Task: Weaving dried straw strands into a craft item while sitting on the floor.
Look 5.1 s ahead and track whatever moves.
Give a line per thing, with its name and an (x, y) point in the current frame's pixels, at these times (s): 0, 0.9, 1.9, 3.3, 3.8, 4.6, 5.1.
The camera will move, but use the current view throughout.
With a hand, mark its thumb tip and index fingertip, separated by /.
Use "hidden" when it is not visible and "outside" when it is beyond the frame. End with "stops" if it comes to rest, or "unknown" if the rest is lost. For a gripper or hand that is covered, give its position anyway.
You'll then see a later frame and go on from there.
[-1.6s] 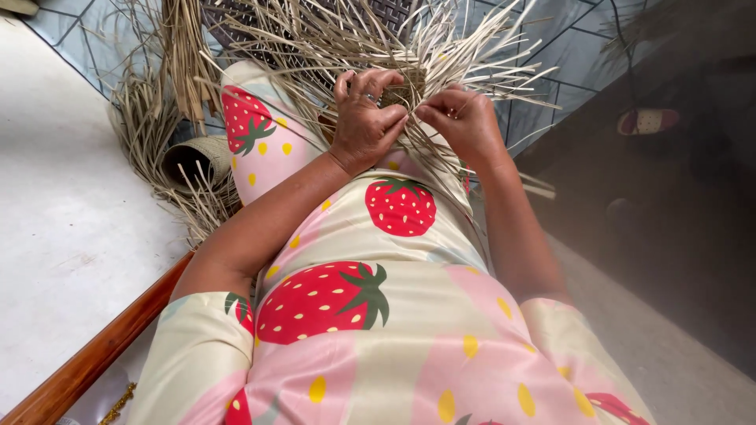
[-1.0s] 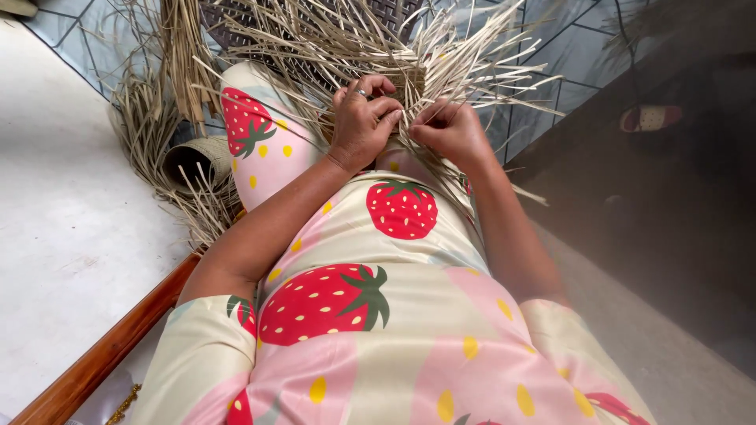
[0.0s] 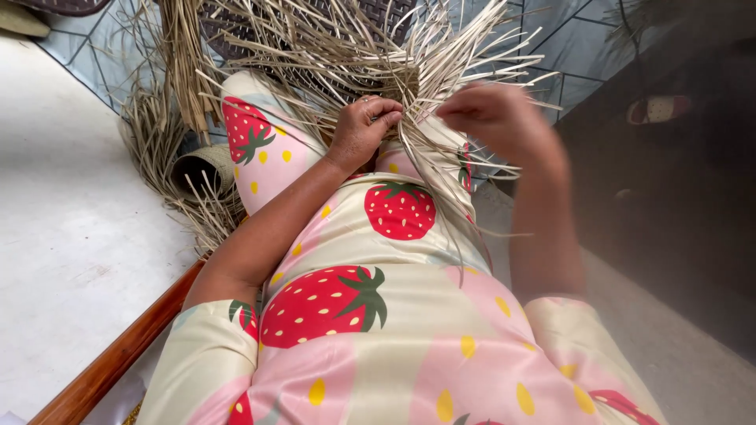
left hand: (401, 114)/(402, 110) (398, 122)/(392, 125) (392, 115)/(399, 108) (399, 122)/(399, 123) (402, 130)/(400, 118) (397, 112)/(402, 113) (399, 122)/(395, 124)
right hand: (452, 129)/(451, 118) (402, 91)/(405, 86) (423, 102)/(425, 105) (403, 83)/(408, 69) (389, 84)/(393, 77) (412, 128)/(415, 127) (401, 86)/(414, 79)

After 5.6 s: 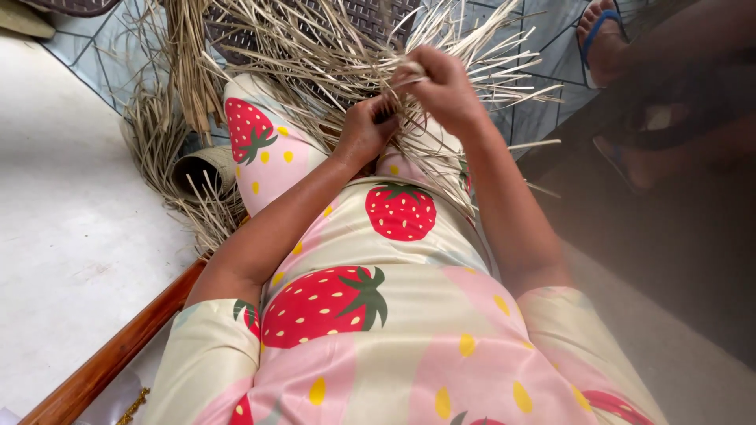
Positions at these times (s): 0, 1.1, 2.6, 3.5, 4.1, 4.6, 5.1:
partly woven straw piece with loose strands: (396, 85) (394, 85) (402, 83) (401, 81) (410, 79) (414, 80) (409, 72)
left hand: (397, 124)/(398, 115) (398, 127)/(399, 121) (388, 104)/(395, 103) (397, 114)/(397, 104) (404, 115)/(405, 106) (406, 100)/(399, 101) (403, 84)/(402, 87)
right hand: (405, 86)/(403, 83) (408, 86)/(404, 87) (407, 129)/(413, 124) (415, 115)/(416, 98) (433, 109)/(436, 109) (469, 104)/(510, 60) (402, 138)/(422, 133)

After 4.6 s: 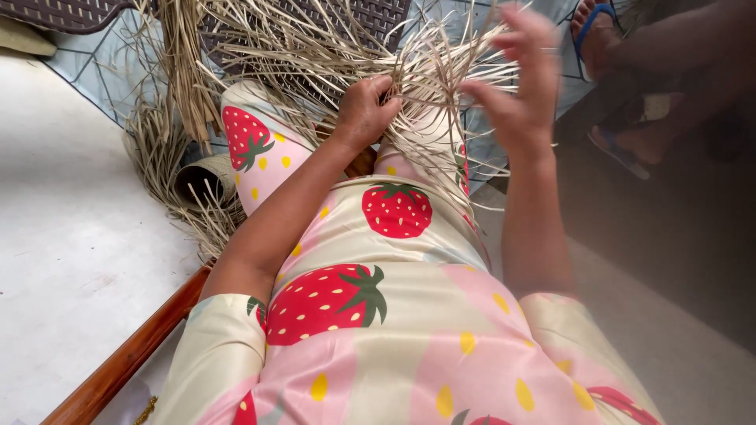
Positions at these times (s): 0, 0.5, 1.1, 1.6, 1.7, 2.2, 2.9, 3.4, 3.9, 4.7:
partly woven straw piece with loose strands: (402, 78) (397, 70) (373, 75) (360, 73) (361, 73) (359, 78) (351, 89) (356, 90) (364, 85) (367, 95)
left hand: (396, 99)/(388, 100) (391, 83)/(390, 85) (365, 99)/(357, 100) (374, 87)/(372, 95) (373, 90)/(372, 93) (382, 94)/(376, 85) (370, 83)/(365, 73) (373, 120)/(364, 120) (340, 74)/(339, 87) (358, 108)/(351, 113)
right hand: (455, 97)/(492, 51) (393, 136)/(413, 130) (389, 136)/(405, 129) (383, 145)/(392, 139) (386, 129)/(389, 125) (386, 97)/(377, 85) (318, 184)/(296, 179) (381, 98)/(376, 95) (388, 104)/(382, 98) (390, 103)/(382, 99)

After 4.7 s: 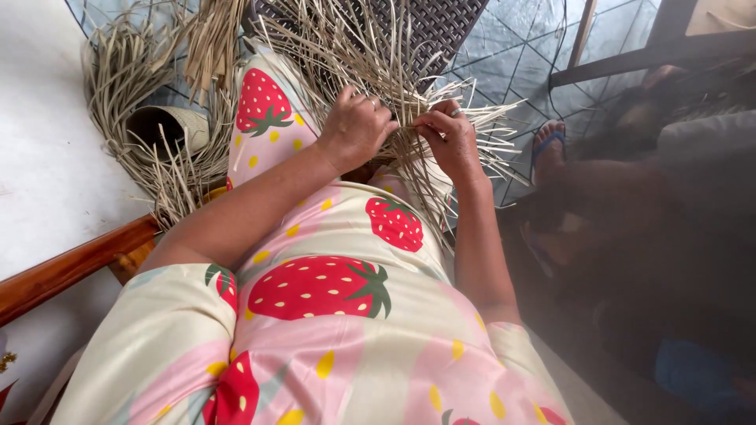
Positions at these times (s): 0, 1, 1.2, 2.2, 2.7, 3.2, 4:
left hand: (392, 120)/(383, 121) (406, 140)/(402, 150) (405, 145)/(401, 153) (402, 149)/(403, 153) (402, 154)/(400, 156) stops
right hand: (419, 129)/(416, 123) (431, 134)/(431, 140) (433, 132)/(433, 139) (419, 154)/(426, 154) (405, 162)/(419, 165) (417, 148)/(424, 155) (419, 145)/(423, 153)

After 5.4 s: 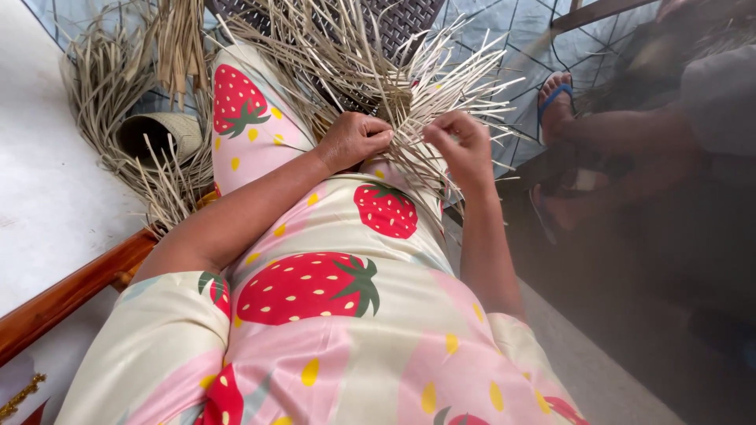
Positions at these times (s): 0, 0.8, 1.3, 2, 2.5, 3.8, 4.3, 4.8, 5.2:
left hand: (389, 136)/(396, 136) (392, 129)/(392, 126) (387, 123)/(389, 123) (388, 123)/(386, 123) (395, 120)/(400, 117) (389, 126)/(388, 125) (388, 122)/(393, 123) (390, 128)/(385, 130) (392, 124)/(392, 115)
right hand: (417, 133)/(421, 132) (405, 138)/(408, 138) (405, 115)/(408, 114) (431, 125)/(431, 122) (428, 131)/(427, 126) (399, 144)/(403, 142) (404, 141)/(411, 143) (421, 95)/(426, 89) (399, 107)/(405, 104)

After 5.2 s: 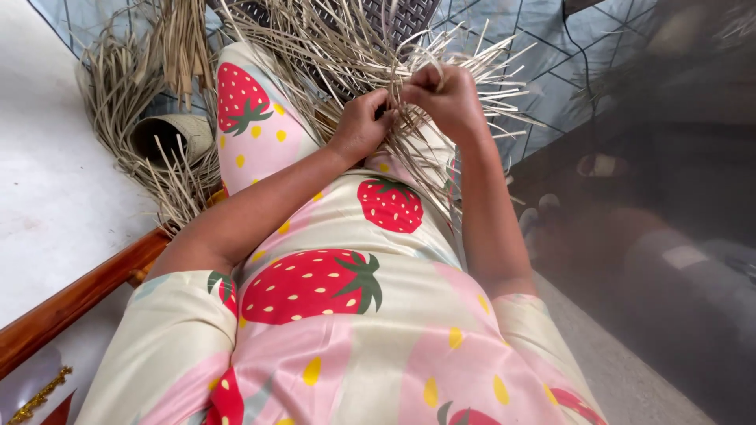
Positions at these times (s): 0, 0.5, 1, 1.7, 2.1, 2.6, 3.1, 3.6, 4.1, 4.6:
left hand: (397, 115)/(397, 107) (393, 114)/(396, 116) (391, 112)/(395, 116) (397, 126)/(399, 125) (396, 116)/(391, 125) (394, 107)/(398, 114) (398, 129)/(400, 126) (402, 123)/(403, 123) (401, 124)/(400, 121) (397, 118)/(398, 118)
right hand: (403, 98)/(409, 94) (408, 120)/(418, 122) (413, 127)/(412, 124) (409, 108)/(413, 95) (417, 134)/(422, 128) (413, 130)/(418, 127) (425, 89)/(428, 80) (405, 91)/(414, 79) (409, 141)/(409, 132) (403, 112)/(405, 109)

